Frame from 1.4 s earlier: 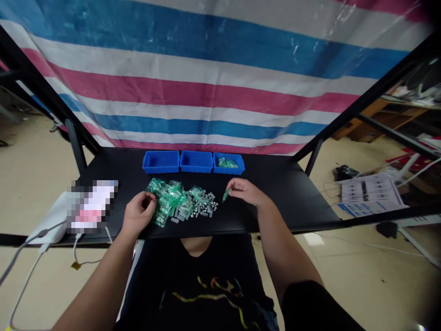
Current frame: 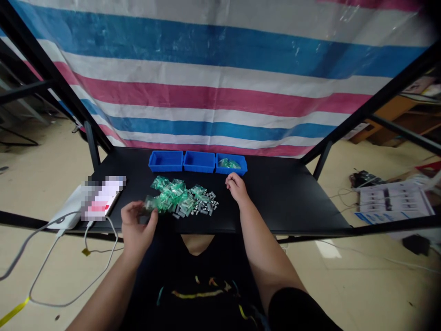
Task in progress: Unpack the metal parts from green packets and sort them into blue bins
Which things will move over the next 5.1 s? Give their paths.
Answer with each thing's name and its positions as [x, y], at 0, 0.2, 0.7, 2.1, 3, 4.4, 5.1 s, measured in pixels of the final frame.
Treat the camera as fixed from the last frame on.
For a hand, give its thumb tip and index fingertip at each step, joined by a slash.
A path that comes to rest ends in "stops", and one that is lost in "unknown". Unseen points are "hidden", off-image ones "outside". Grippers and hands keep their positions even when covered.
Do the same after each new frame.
green packet: [150, 204] [184, 192] [217, 182] hidden hidden hidden hidden
green packet: hidden hidden hidden [203, 196] [226, 176] hidden hidden
left hand: [157, 210]/[142, 203] [185, 199]/[178, 191] [204, 186]/[203, 173] [162, 207]/[157, 203] stops
right hand: [227, 180]/[228, 183] [228, 183]/[230, 185] [220, 183]/[220, 182] [207, 208]/[207, 197] [228, 176]/[233, 178] [229, 177]/[233, 169] [212, 184]/[208, 180]

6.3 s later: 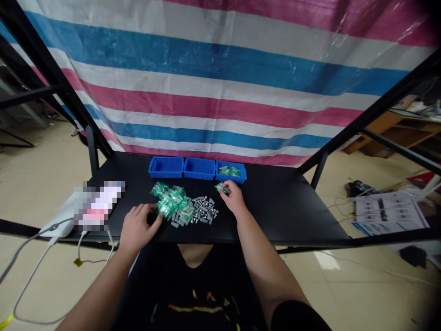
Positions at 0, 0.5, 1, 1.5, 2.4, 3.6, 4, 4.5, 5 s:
green packet: [221, 188] [229, 172] hidden hidden hidden hidden hidden hidden hidden
green packet: hidden hidden hidden hidden hidden [187, 216] [236, 174] hidden hidden
left hand: [161, 215]/[155, 212] [161, 215]/[155, 211] [159, 215]/[155, 210] [157, 214]/[155, 211] [164, 216]/[156, 208] [176, 223]/[175, 222] [160, 212]/[153, 204] [162, 214]/[153, 210] [171, 218]/[166, 217]
right hand: [220, 191]/[222, 189] [227, 181]/[235, 169] [226, 187]/[223, 186] [228, 186]/[232, 173] [234, 181]/[236, 174] [194, 222]/[191, 208] [242, 178]/[239, 175] [241, 182]/[239, 182] [205, 205]/[204, 186]

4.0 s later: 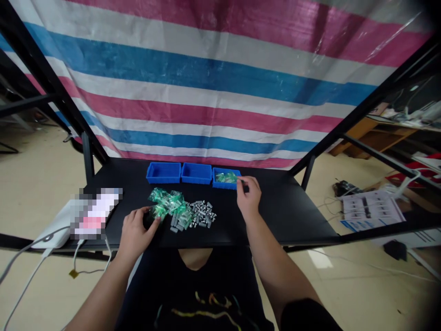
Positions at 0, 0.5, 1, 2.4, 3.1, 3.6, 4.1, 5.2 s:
green packet: hidden hidden hidden [186, 210] [230, 178] hidden hidden hidden
green packet: hidden hidden hidden hidden hidden [184, 218] [232, 175] hidden
left hand: [159, 217]/[152, 210] [160, 219]/[151, 215] [171, 223]/[166, 221] [176, 216]/[174, 212] [169, 226]/[169, 221] [176, 228]/[174, 214] [177, 230]/[176, 215] [174, 203]/[171, 199]
right hand: [238, 181]/[235, 179] [236, 184]/[235, 184] [204, 209]/[202, 190] [201, 205]/[195, 204] [231, 182]/[230, 183] [188, 219]/[178, 212] [225, 174]/[225, 172] [229, 186]/[231, 183]

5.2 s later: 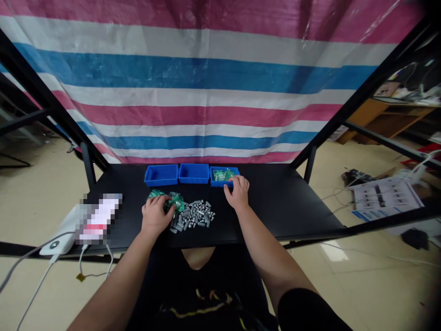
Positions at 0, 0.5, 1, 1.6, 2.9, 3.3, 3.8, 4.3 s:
green packet: [174, 200] [176, 196] [198, 199] [222, 175] hidden hidden hidden hidden
green packet: hidden hidden [155, 194] [155, 194] hidden [162, 201] [160, 201] [200, 203]
left hand: [172, 205]/[170, 201] [169, 196]/[168, 195] [187, 205]/[186, 203] [158, 198]/[151, 195] [163, 200]/[156, 198] [159, 201]/[156, 200] [155, 199]/[152, 197] [200, 202]/[196, 201]
right hand: [227, 185]/[229, 181] [231, 185]/[233, 182] [208, 197]/[204, 194] [218, 182]/[216, 181] [218, 180]/[217, 178] [218, 182]/[218, 178] [232, 187]/[230, 185] [202, 207]/[198, 197]

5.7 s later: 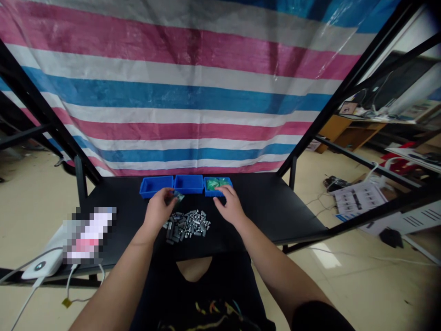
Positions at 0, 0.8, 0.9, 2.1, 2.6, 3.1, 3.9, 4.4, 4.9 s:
green packet: [178, 197] [211, 182] [210, 182] hidden hidden hidden hidden hidden hidden
left hand: [176, 198]/[174, 191] [159, 222]/[158, 216] [159, 222]/[158, 216] outside/[166, 288] unknown
right hand: [217, 197]/[214, 190] [212, 188]/[209, 189] [211, 189]/[209, 190] [220, 204]/[219, 205] [220, 204]/[220, 205] [216, 207]/[215, 204] [225, 193]/[228, 189] [226, 194]/[230, 188] [208, 216]/[204, 214]

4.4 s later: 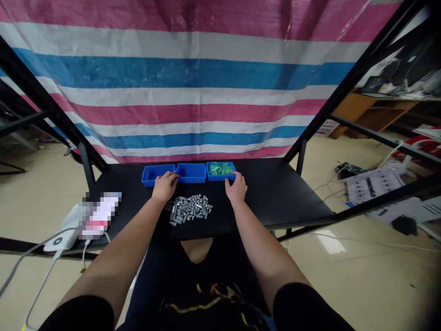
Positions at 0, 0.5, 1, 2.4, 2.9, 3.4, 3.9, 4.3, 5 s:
small metal cylinder: hidden [158, 192] [151, 183] [153, 174] stops
small metal part: hidden hidden hidden hidden [202, 197] [195, 172] hidden hidden hidden
small metal cylinder: hidden hidden hidden hidden [164, 201] [163, 200] [156, 184] [158, 171] [158, 171]
left hand: [178, 179]/[181, 177] [163, 193]/[164, 188] [155, 190]/[152, 183] [168, 204]/[166, 203] [164, 202]/[164, 201] [163, 201]/[164, 201] [156, 186]/[157, 184] [158, 191]/[159, 189] [165, 203]/[169, 199]
right hand: [229, 179]/[233, 173] [211, 200]/[206, 199] [210, 194]/[207, 196] [211, 189]/[210, 188] [203, 196]/[200, 197] [203, 181]/[206, 180] [207, 188]/[211, 190] [207, 197]/[203, 194] [212, 192]/[206, 192]

